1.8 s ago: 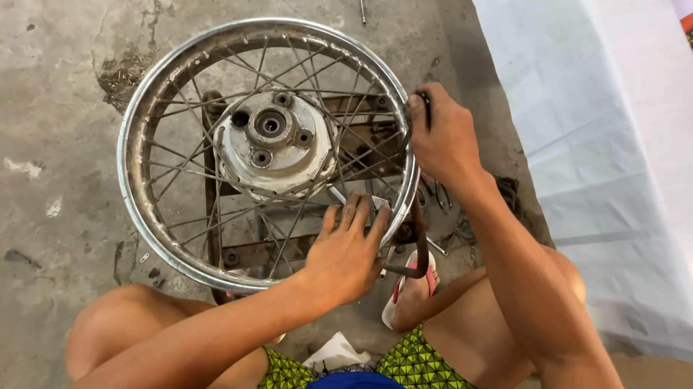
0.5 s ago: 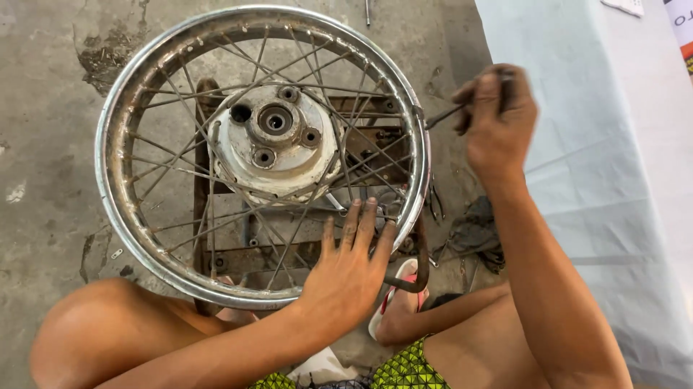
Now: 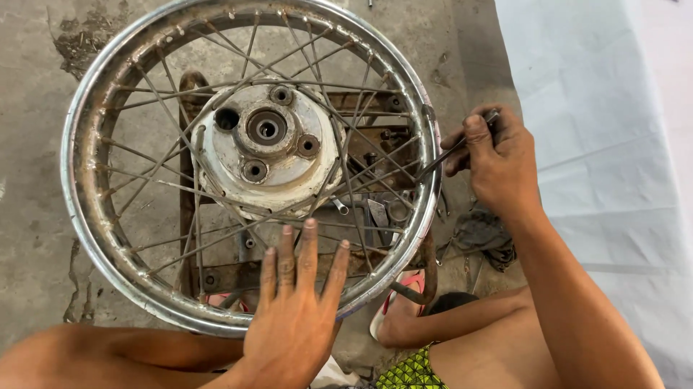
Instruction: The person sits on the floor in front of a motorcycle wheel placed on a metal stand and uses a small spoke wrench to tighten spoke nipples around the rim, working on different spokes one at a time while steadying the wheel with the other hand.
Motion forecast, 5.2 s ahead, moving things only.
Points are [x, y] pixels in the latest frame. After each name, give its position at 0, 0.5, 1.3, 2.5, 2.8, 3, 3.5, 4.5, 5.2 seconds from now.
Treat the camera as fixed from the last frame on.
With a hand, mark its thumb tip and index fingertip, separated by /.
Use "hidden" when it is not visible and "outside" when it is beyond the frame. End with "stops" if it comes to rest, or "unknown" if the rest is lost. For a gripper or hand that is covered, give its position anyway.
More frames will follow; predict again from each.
small dark metal spoke wrench: [457, 146] [444, 137] [442, 188] [445, 170] [441, 150] [441, 161] [433, 215] [477, 216] [446, 141]
left hand: [326, 309]/[343, 245] [346, 322]/[322, 253] [346, 332]/[308, 249] [321, 330]/[303, 274] [321, 328]/[304, 274] [319, 326]/[305, 274] [318, 330]/[303, 279] [311, 334]/[305, 273] [310, 327]/[304, 269]
right hand: [468, 118]/[468, 119] [450, 107]/[450, 90] [463, 189]/[452, 213] [489, 119]/[483, 157] [469, 87]/[449, 128] [463, 122]/[447, 146] [425, 217]/[427, 221] [464, 204]/[461, 199] [448, 116]/[439, 146]

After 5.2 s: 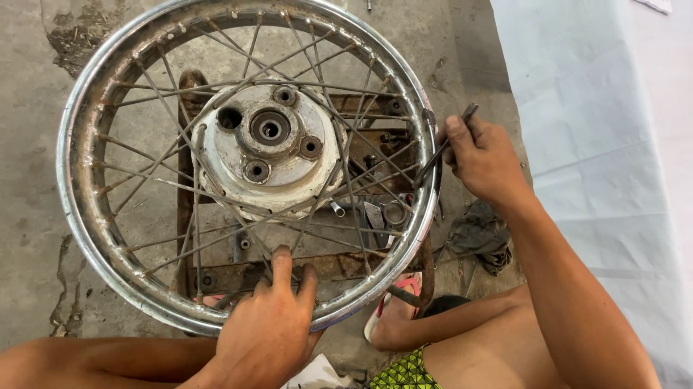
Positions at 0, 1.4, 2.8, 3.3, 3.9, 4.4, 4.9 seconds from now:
small dark metal spoke wrench: [446, 143] [453, 157] [458, 154] [449, 176] [433, 205] [426, 188] [431, 219]
left hand: [308, 327]/[303, 269] [306, 322]/[302, 269] [308, 319]/[303, 269] [304, 314]/[301, 266] [306, 313]/[299, 266] [358, 323]/[307, 265] [354, 319]/[304, 269]
right hand: [449, 118]/[439, 148] [454, 149]/[448, 154] [461, 145]/[452, 155] [440, 180]/[436, 178] [441, 200]/[428, 207] [427, 179]/[415, 190] [427, 229]/[414, 218]

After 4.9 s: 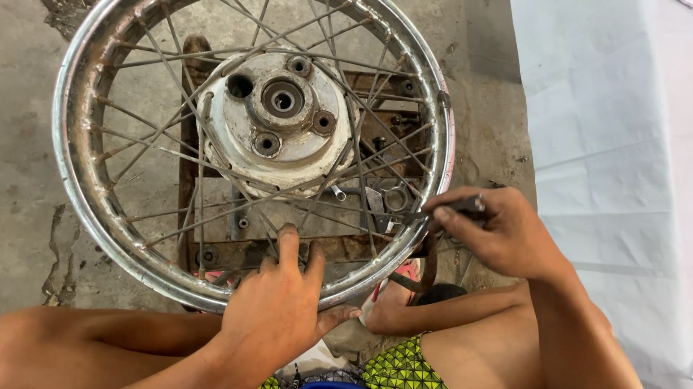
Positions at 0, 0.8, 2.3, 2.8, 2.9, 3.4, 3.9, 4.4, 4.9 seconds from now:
small dark metal spoke wrench: [444, 211] [437, 240] [443, 179] [431, 177] stops
left hand: [356, 307]/[307, 254] [356, 298]/[301, 276] [354, 301]/[306, 266] stops
right hand: [440, 221]/[426, 209] [436, 245]/[417, 231] [449, 162]/[442, 170] [433, 157]/[441, 118] [431, 156]/[439, 114] [430, 152]/[445, 123] [432, 136]/[434, 129] [436, 135]/[431, 136] [432, 127]/[430, 131]

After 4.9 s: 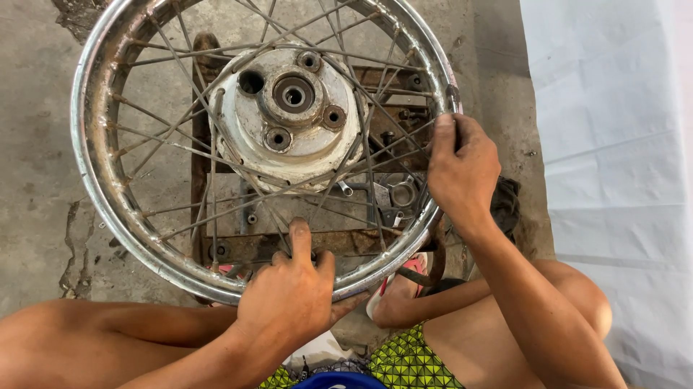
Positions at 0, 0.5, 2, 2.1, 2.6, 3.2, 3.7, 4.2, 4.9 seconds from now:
small dark metal spoke wrench: [439, 168] [438, 168] [455, 158] [458, 156] [466, 113] [457, 88] [462, 96] [463, 100] [461, 105]
left hand: [355, 295]/[309, 262] [347, 295]/[309, 264] [378, 252]/[348, 204] [382, 233]/[365, 196] [327, 162]/[310, 31] [332, 138]/[348, 46] [333, 127]/[340, 62] [333, 128]/[340, 63] [397, 82]/[410, 24]
right hand: [440, 120]/[438, 123] [460, 123]/[439, 133] [445, 166]/[450, 137] [443, 165]/[455, 131] [455, 126]/[462, 83] [515, 40]/[451, 50] [512, 53]/[459, 66] [489, 51]/[476, 74] [497, 61]/[459, 57]

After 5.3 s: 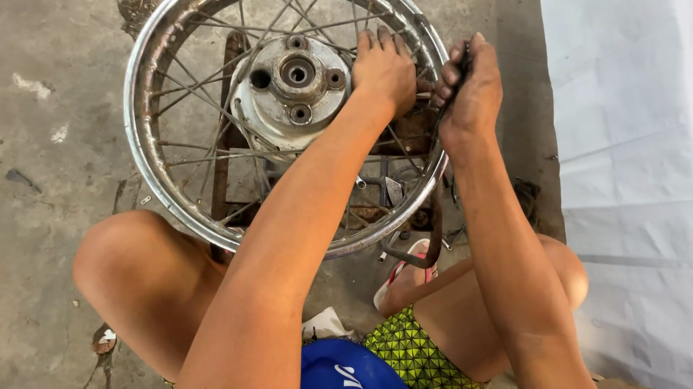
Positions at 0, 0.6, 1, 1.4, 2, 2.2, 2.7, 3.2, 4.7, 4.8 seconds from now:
small dark metal spoke wrench: [455, 82] [446, 94] [464, 125] [470, 109] [460, 72] [456, 71] [443, 70] [434, 72] [465, 92] [462, 108]
left hand: [402, 71]/[392, 34] [425, 78]/[392, 77] [422, 71]/[385, 64] [427, 68]/[387, 56] [415, 73]/[388, 57] [399, 72]/[387, 58] [399, 71]/[380, 63] [397, 71]/[380, 60] [416, 69]/[381, 69] [423, 69]/[384, 58]
right hand: [483, 39]/[458, 60] [480, 47]/[467, 79] [513, 102]/[488, 141] [475, 103]/[468, 105] [470, 37]/[470, 29] [462, 34]/[457, 28] [438, 32]/[436, 16] [420, 33]/[422, 21] [471, 68]/[472, 86] [473, 103]/[477, 101]

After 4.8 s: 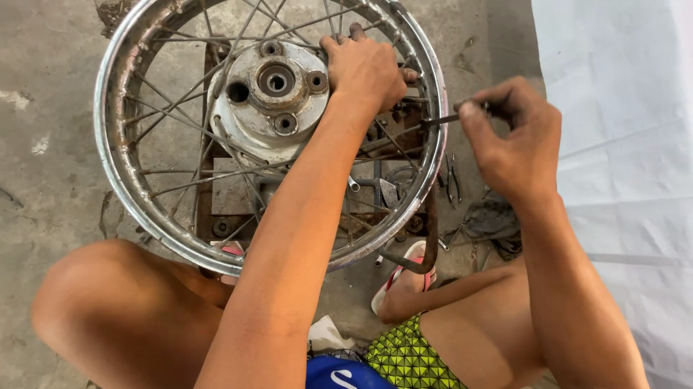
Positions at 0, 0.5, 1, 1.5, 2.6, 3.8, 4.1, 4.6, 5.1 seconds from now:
small dark metal spoke wrench: [456, 117] [473, 116] [451, 78] [435, 71] [441, 81] [455, 88] [446, 81] [428, 69] [432, 71]
left hand: [415, 73]/[375, 63] [414, 68]/[372, 69] [413, 74]/[374, 64] [395, 78]/[370, 72] [407, 75]/[366, 74] [407, 73]/[366, 69] [409, 74]/[370, 63] [381, 75]/[361, 82] [402, 78]/[365, 76]
right hand: [467, 112]/[472, 110] [485, 120]/[496, 95] [463, 60]/[463, 29] [437, 44]/[432, 15] [454, 56]/[439, 61] [473, 59]/[470, 42] [459, 49]/[455, 37] [426, 41]/[421, 20] [440, 45]/[435, 29]

